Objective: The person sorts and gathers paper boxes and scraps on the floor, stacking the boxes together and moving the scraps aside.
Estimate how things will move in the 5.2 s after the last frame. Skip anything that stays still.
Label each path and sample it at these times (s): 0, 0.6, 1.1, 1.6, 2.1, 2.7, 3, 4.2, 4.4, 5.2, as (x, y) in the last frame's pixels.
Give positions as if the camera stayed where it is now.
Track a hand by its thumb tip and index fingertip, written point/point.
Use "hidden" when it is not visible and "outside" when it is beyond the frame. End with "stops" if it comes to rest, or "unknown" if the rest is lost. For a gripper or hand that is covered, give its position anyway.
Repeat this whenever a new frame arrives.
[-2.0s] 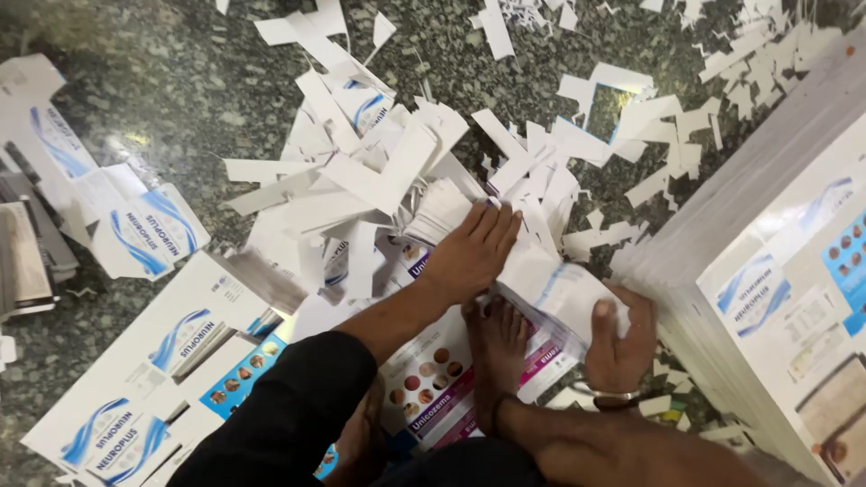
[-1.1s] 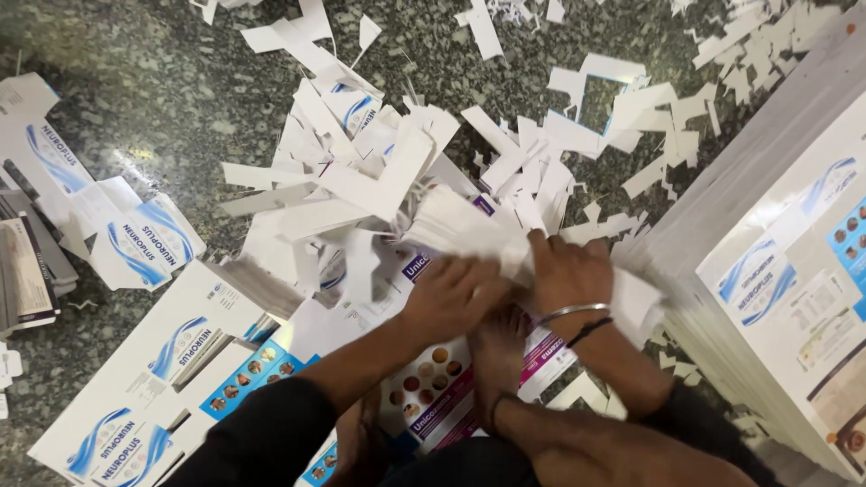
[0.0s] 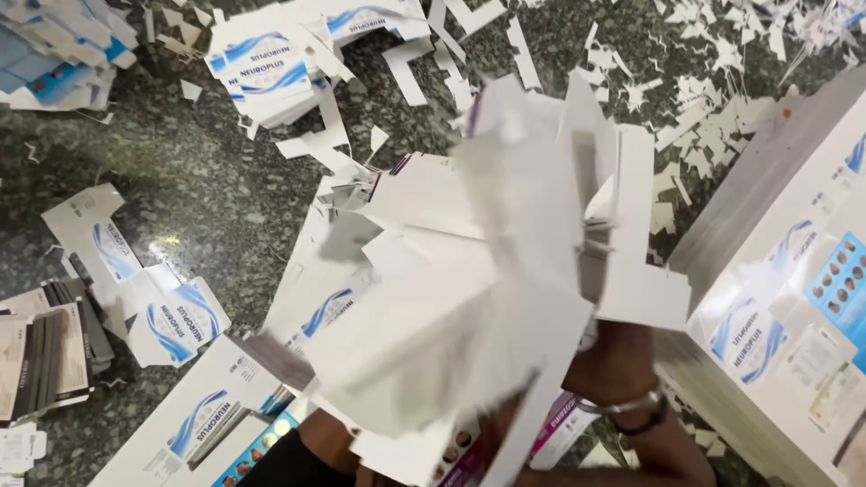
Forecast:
thick stack of white and blue Neuroplus flat boxes: (589, 250) (577, 283) (539, 295) (515, 300) (481, 306) (491, 299) (514, 298) (524, 284) (548, 284) (630, 268)
bunch of large white paper offcuts: (480, 271) (449, 293) (466, 255) (480, 211) (500, 200) (490, 227) (509, 226) (690, 206) (716, 203) (622, 154)
left hand: (468, 267)/(471, 238) (427, 244)/(432, 226) (420, 254)/(423, 239) (499, 211)/(483, 195) (527, 211)/(478, 211) (544, 217)/(511, 189) (570, 212)/(557, 194) unknown
right hand: (528, 314)/(576, 257) (545, 293)/(561, 264) (520, 303)/(524, 283) (518, 335)/(513, 320) (535, 368)/(524, 350) (516, 357)/(509, 331) (501, 339)/(499, 308) (468, 316)/(494, 265) (479, 314)/(495, 258) (660, 287)/(630, 261)

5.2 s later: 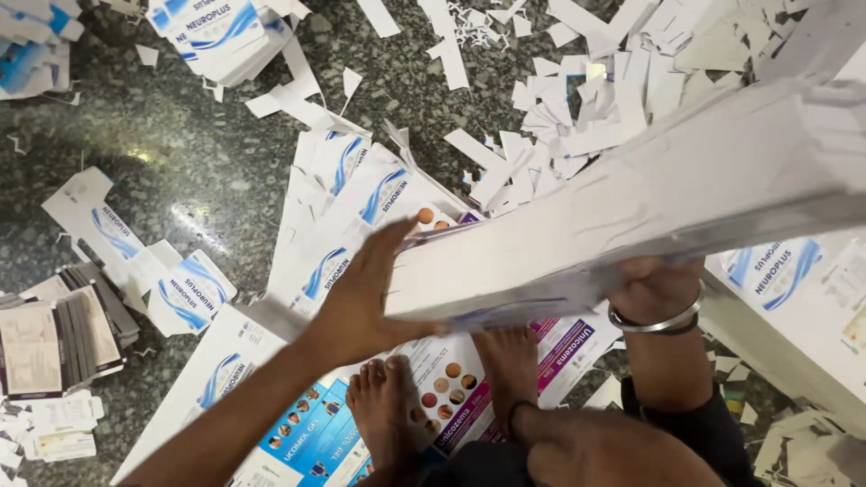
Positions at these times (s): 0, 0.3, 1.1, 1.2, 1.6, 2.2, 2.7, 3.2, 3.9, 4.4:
thick stack of white and blue Neuroplus flat boxes: (609, 216) (611, 221) (507, 233) (477, 226) (142, 165) (116, 158) (132, 168) stops
thin stack of white and blue Neuroplus flat boxes: (349, 246) (349, 246) (349, 246) (349, 246) (349, 246) (349, 246) (349, 246) (350, 260) (356, 254) (343, 292)
left hand: (440, 333)/(411, 223) (339, 300)/(343, 202) (380, 317)/(372, 298) (361, 328)/(351, 306) (171, 318)/(175, 277) (133, 230)/(169, 223) (295, 267)/(245, 249) (287, 277)/(261, 261) (296, 309)/(268, 277) (293, 324)/(285, 324)
right hand: (673, 225)/(639, 197) (714, 234)/(678, 164) (551, 222)/(529, 184) (491, 203)/(482, 169) (12, 182)/(1, 61) (340, 226)/(330, 175) (351, 231)/(322, 196) (315, 264)/(245, 231) (321, 273)/(276, 233) (316, 287)/(319, 283)

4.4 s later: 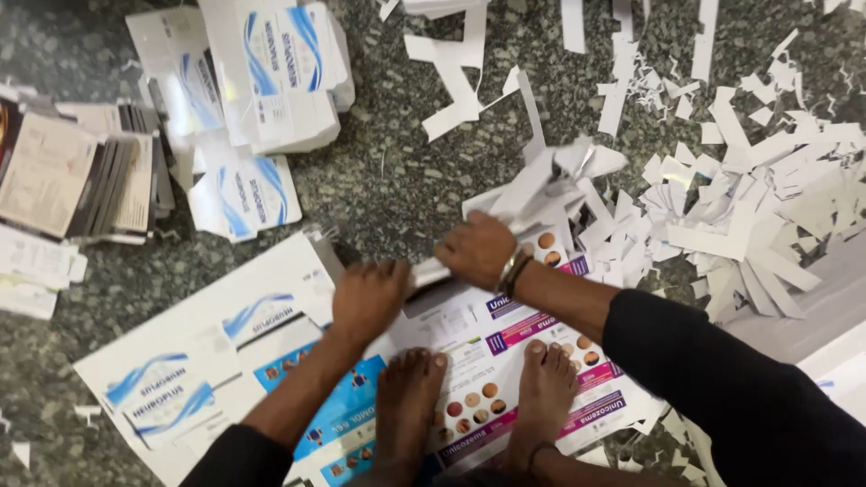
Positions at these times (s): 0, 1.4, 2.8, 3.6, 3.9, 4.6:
thin stack of white and blue Neuroplus flat boxes: (433, 271) (798, 80) (586, 312) (625, 315) (724, 325) (646, 363)
bunch of thin white paper strips: (541, 176) (593, 247) (466, 255) (497, 258) (695, 175) (723, 248)
left hand: (403, 282)/(398, 277) outside/(822, 133) (562, 306)/(565, 290) (622, 318)/(676, 293) (648, 424)/(651, 368) (690, 260)/(646, 275)
right hand: (449, 262)/(454, 259) outside (728, 346)/(766, 318) (639, 328)/(658, 319) (749, 386)/(779, 385) (662, 416)/(674, 402)

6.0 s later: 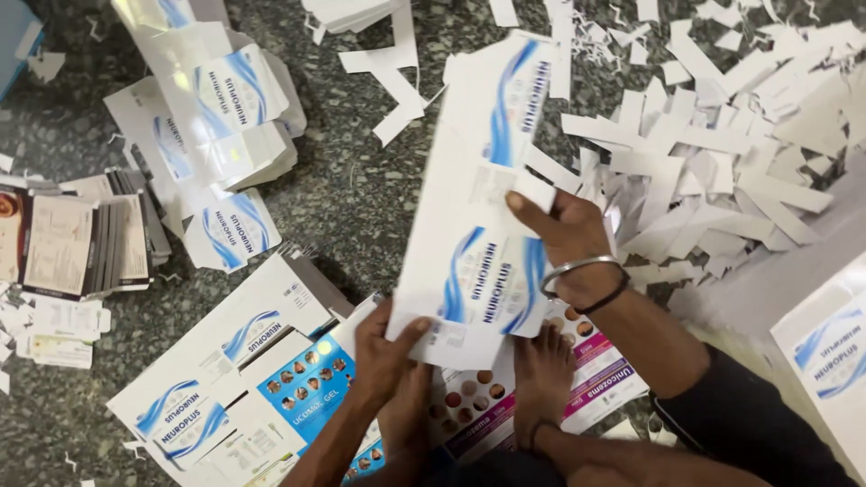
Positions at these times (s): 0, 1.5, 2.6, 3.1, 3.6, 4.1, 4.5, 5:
thin stack of white and blue Neuroplus flat boxes: (480, 203) (182, 179) stops
thick stack of white and blue Neuroplus flat boxes: (216, 363) (187, 377) (205, 371) (204, 354) (188, 362) (195, 349) (120, 422) (163, 349)
left hand: (426, 323)/(424, 305) (282, 273)/(251, 269) (295, 324)/(276, 285) (273, 336)/(257, 288) (267, 348)/(239, 289) (267, 338)/(241, 280) (394, 354)/(391, 341) (386, 346)/(377, 332)
right hand: (517, 200)/(509, 197) (456, 323)/(432, 286) (267, 299)/(300, 276) (279, 316)/(299, 268) (279, 334)/(277, 275) (288, 321)/(289, 265) (205, 413)/(125, 342) (277, 255)/(230, 265)

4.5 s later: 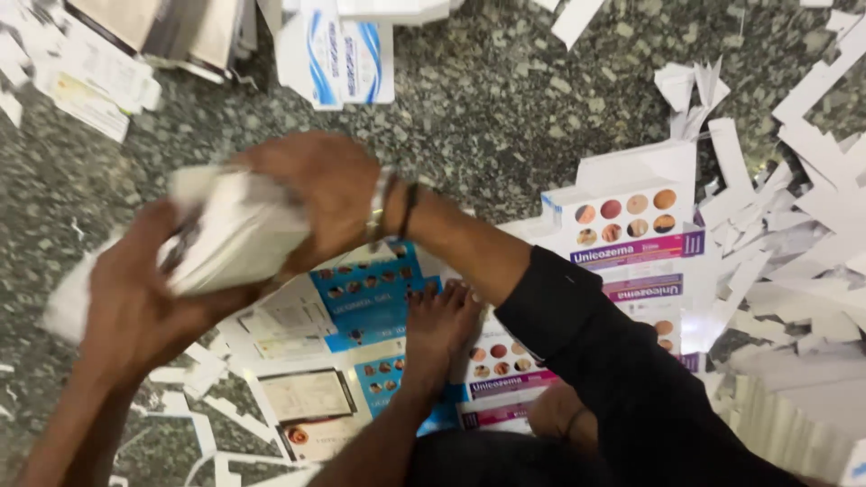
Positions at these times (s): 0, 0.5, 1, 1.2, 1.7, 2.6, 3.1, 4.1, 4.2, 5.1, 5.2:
thick stack of white and blue Neuroplus flat boxes: (203, 243) (280, 186) (281, 194) (292, 221) (290, 225) (28, 199) (460, 105) (516, 207) (524, 202) (541, 216) (543, 218)
left hand: (466, 304)/(469, 290) (469, 295)/(463, 275) (397, 297)/(393, 278) (423, 317)/(385, 299) (426, 297)/(412, 281) (421, 321)/(419, 305) unknown
right hand: (283, 276)/(235, 161) (425, 148)/(361, 129) (425, 185)/(339, 163) (327, 299)/(322, 262) (301, 258)/(308, 233) (52, 135)/(50, 54) (634, 143)/(648, 58) (639, 241)/(663, 138) (610, 232)/(662, 137) (631, 227)/(659, 164) (624, 231)/(666, 166)

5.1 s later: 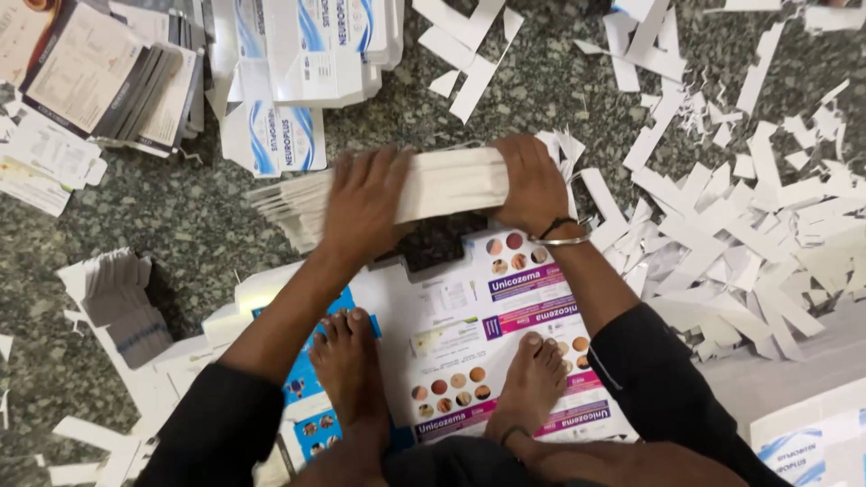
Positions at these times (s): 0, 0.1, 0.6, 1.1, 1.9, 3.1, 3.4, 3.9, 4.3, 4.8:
thick stack of white and blue Neuroplus flat boxes: (413, 187) (413, 187) (395, 194) (392, 203) (393, 193) (395, 197) (398, 196) (402, 196) (408, 194) (410, 193)
left hand: (413, 225)/(401, 148) (387, 247)/(363, 160) (322, 251)/(237, 178) (330, 259)/(239, 179) (332, 243)/(261, 179) (303, 253)/(257, 185) (275, 201)/(271, 184) (257, 159)/(264, 200) (272, 147)/(273, 182) (278, 142)/(283, 185)
right hand: (487, 197)/(494, 141) (481, 199)/(496, 140) (481, 206)/(496, 141) (508, 153)/(500, 151) (518, 144)/(512, 148) (408, 221)/(429, 156) (411, 218)/(429, 158) stops

